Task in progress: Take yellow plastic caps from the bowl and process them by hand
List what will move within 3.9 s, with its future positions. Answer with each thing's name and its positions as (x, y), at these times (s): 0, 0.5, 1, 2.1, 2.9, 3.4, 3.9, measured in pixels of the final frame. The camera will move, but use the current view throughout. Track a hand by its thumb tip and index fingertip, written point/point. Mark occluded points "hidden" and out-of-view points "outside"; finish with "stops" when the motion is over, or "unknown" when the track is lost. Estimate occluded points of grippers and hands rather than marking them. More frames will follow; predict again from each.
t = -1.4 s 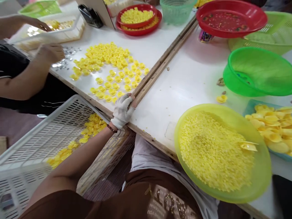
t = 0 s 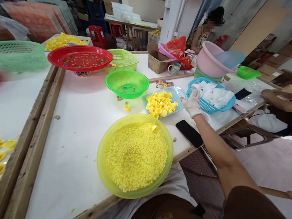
bunch of yellow plastic caps: (156, 108) (156, 108) (159, 104) (133, 126) stops
yellow plastic cap: hidden hidden hidden hidden (173, 125) (163, 133) (155, 140)

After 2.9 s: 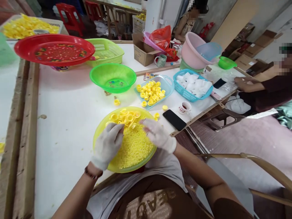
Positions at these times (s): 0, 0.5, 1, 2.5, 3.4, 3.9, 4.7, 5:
yellow plastic cap: (156, 116) (149, 123) (143, 129) hidden hidden hidden hidden hidden
yellow plastic cap: hidden hidden hidden (131, 141) (118, 143) (97, 150) hidden hidden
left hand: (123, 130)/(125, 126) (124, 144)/(125, 141) (128, 142)/(126, 138) (134, 142)/(130, 142) (123, 143)/(120, 136) (101, 150)/(96, 143) (80, 138)/(78, 134) (113, 129)/(114, 128)

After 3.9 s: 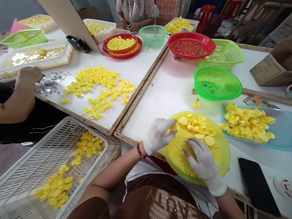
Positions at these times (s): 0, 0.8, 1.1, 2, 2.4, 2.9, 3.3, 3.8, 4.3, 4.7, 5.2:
yellow plastic cap: hidden hidden hidden (193, 141) (193, 142) (117, 107) hidden hidden hidden hidden hidden
yellow plastic cap: hidden hidden hidden hidden hidden hidden hidden (188, 115) (188, 133) (190, 138) (190, 138)
left hand: (175, 131)/(176, 123) (166, 111)/(167, 107) (186, 122)/(186, 122) (193, 143)/(193, 139) (193, 145)/(191, 138) (122, 109)/(118, 106) (139, 102)/(136, 97) (197, 116)/(195, 112) (188, 137)/(186, 128) (189, 140)/(190, 135) (190, 140)/(191, 134)
right hand: (186, 150)/(185, 142) (186, 144)/(186, 149) (210, 136)/(206, 143) (221, 123)/(212, 131) (218, 132)/(213, 140) (207, 136)/(204, 144) (208, 134)/(206, 142) (215, 135)/(210, 142) (218, 129)/(212, 136) (213, 121)/(206, 128) (210, 131)/(208, 137)

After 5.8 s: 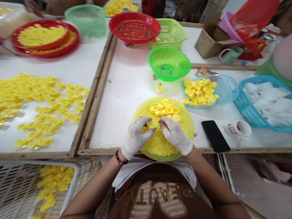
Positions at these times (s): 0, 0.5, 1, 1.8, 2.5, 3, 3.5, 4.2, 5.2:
yellow plastic cap: (152, 125) (61, 128) hidden hidden hidden hidden hidden hidden hidden
yellow plastic cap: hidden hidden hidden (161, 128) (150, 127) (111, 130) (73, 134) stops
yellow plastic cap: hidden hidden hidden hidden hidden hidden hidden (152, 121) (144, 128)
left hand: (154, 127)/(152, 121) (68, 127)/(64, 128) (132, 108)/(131, 104) (160, 130)/(159, 128) (149, 129)/(146, 124) unknown
right hand: (163, 125)/(159, 125) (151, 143)/(155, 140) (163, 120)/(165, 126) (169, 107)/(166, 116) (161, 124)/(166, 127) (157, 128)/(160, 130) (153, 134)/(158, 137) (170, 103)/(170, 113) (162, 118)/(165, 124)

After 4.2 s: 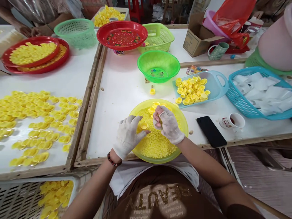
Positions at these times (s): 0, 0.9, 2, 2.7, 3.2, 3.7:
yellow plastic cap: (143, 125) (134, 134) (47, 159) (54, 159) stops
left hand: (148, 130)/(142, 119) (138, 136)/(134, 132) (54, 159)/(48, 163) (155, 109)/(151, 102) (149, 132)/(148, 126) (145, 133)/(144, 126)
right hand: (157, 106)/(159, 115) (152, 121)/(156, 126) (146, 149)/(149, 144) (162, 115)/(162, 121) (151, 107)/(152, 115) (156, 112)/(158, 119)

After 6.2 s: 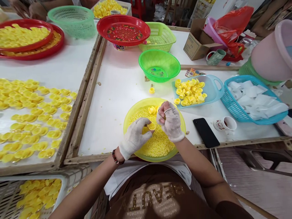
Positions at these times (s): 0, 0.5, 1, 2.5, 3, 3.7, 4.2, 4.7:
yellow plastic cap: (151, 126) (144, 129) (134, 128) hidden hidden hidden hidden hidden
yellow plastic cap: hidden hidden hidden (161, 109) (154, 128) (86, 127) hidden hidden
left hand: (151, 130)/(150, 125) (144, 133)/(142, 128) (134, 132)/(131, 125) (158, 113)/(160, 110) (155, 131)/(155, 128) (89, 129)/(86, 124) (35, 157)/(16, 166) (140, 114)/(138, 109)
right hand: (166, 101)/(164, 111) (148, 126)/(148, 128) (155, 126)/(154, 126) (172, 111)/(171, 119) (154, 106)/(150, 105) (150, 133)/(152, 136) (148, 136)/(148, 134) (149, 130)/(153, 134)

